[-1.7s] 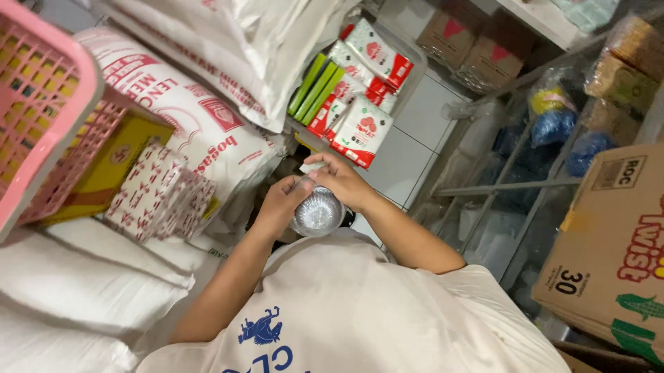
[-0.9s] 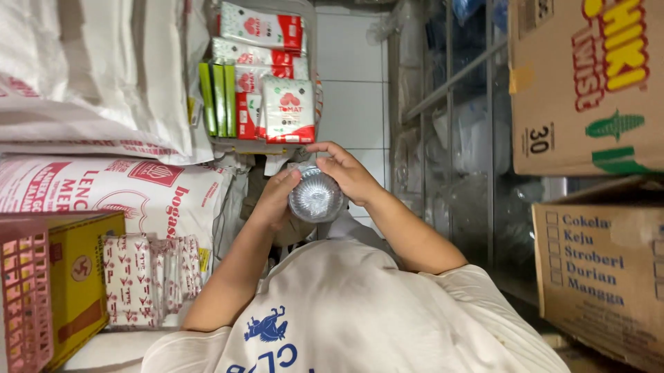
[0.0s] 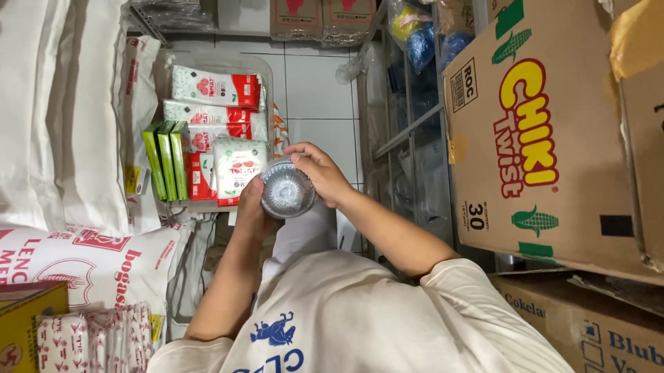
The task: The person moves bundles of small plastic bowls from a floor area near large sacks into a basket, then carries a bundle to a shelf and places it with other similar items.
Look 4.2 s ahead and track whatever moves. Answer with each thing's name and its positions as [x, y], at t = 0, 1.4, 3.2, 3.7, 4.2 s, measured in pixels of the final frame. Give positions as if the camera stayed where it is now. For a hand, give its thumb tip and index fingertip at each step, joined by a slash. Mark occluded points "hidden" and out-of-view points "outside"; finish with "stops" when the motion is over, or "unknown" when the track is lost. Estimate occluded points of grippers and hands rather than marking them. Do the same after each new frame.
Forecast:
wrapped bundle of small silvery bowls: [286, 191] outside outside outside outside
left hand: [254, 175]/[278, 167] outside/[240, 0] unknown
right hand: [295, 154]/[285, 150] outside outside unknown

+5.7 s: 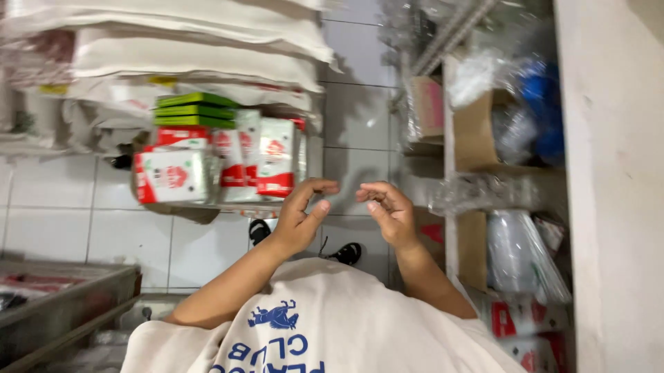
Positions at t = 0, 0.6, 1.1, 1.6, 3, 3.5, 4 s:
left hand: [328, 203]/[333, 185] [145, 176]/[160, 180] [104, 179]/[127, 192] outside outside outside outside
right hand: [371, 206]/[364, 189] [210, 175]/[200, 165] [160, 160]/[145, 154] [52, 144]/[35, 136] outside outside outside

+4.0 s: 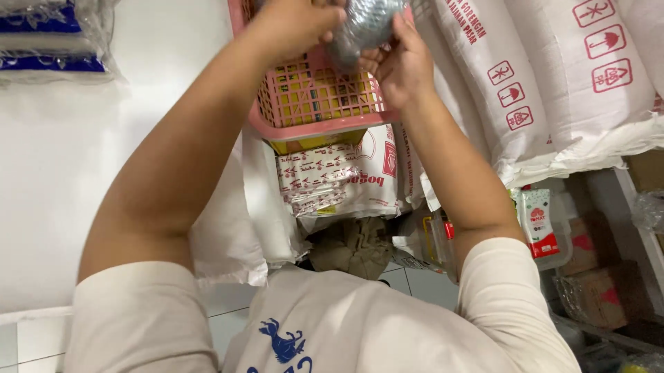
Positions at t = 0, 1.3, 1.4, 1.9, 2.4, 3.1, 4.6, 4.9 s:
wrapped bundle of small silvery bowls: [365, 25] [369, 235] [368, 233] [374, 262] [406, 275] [427, 272] [522, 266] [553, 268]
left hand: [342, 16]/[333, 7] [376, 242]/[384, 220] [372, 242]/[382, 217] [407, 254]/[408, 246] [457, 273]/[464, 271] [490, 282]/[495, 286] [625, 273]/[629, 279] outside
right hand: [402, 13]/[385, 4] [414, 214]/[392, 209] [430, 215]/[402, 203] [422, 245]/[415, 224] [492, 270]/[479, 261] [534, 320]/[523, 298] outside outside

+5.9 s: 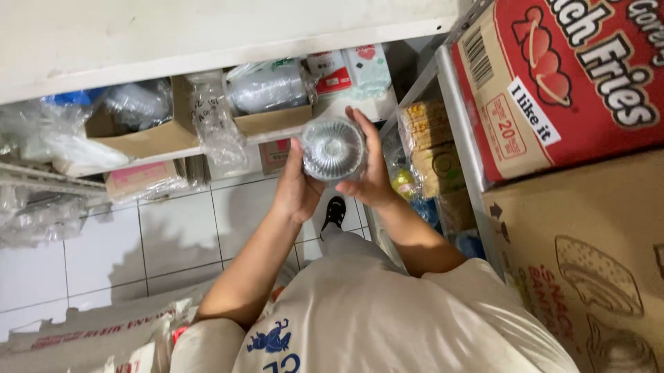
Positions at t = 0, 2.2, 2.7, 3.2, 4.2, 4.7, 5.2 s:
wrapped bundle of small silvery bowls: [333, 149] outside outside hidden hidden hidden hidden
left hand: [290, 139]/[322, 131] outside [246, 163]/[200, 149] [199, 361]/[170, 367] outside outside outside

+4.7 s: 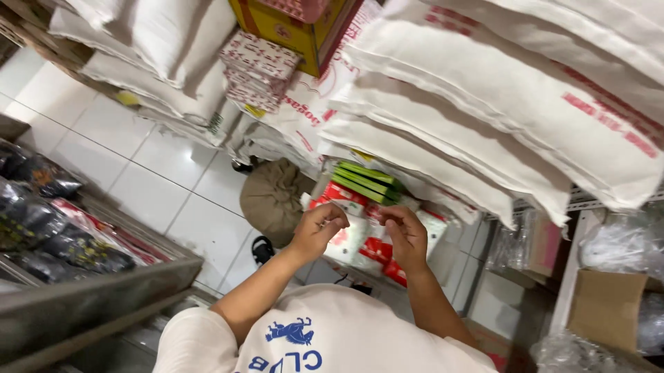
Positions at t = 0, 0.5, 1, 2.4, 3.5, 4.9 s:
wrapped bundle of small silvery bowls: hidden hidden hidden outside [198, 70] [202, 97]
left hand: [338, 220]/[341, 222] [244, 169]/[249, 172] [233, 160]/[240, 159] outside [173, 42]/[204, 46] [189, 74]/[217, 85]
right hand: [387, 222]/[383, 212] [291, 180]/[287, 167] [298, 169]/[293, 157] outside [223, 61]/[228, 55] [227, 94]/[223, 85]

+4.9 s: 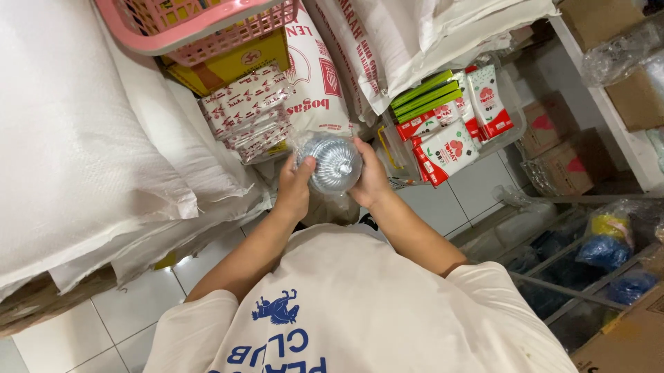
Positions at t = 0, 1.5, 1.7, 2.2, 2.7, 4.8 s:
wrapped bundle of small silvery bowls: [331, 164] [509, 161] [508, 157] [533, 136] [640, 104] hidden
left hand: [309, 159]/[315, 146] [487, 128]/[501, 139] [494, 133]/[498, 135] [512, 109]/[522, 119] [627, 75]/[626, 89] unknown
right hand: [358, 137]/[333, 137] [543, 143]/[523, 138] [541, 146]/[521, 139] [576, 121]/[555, 110] outside unknown

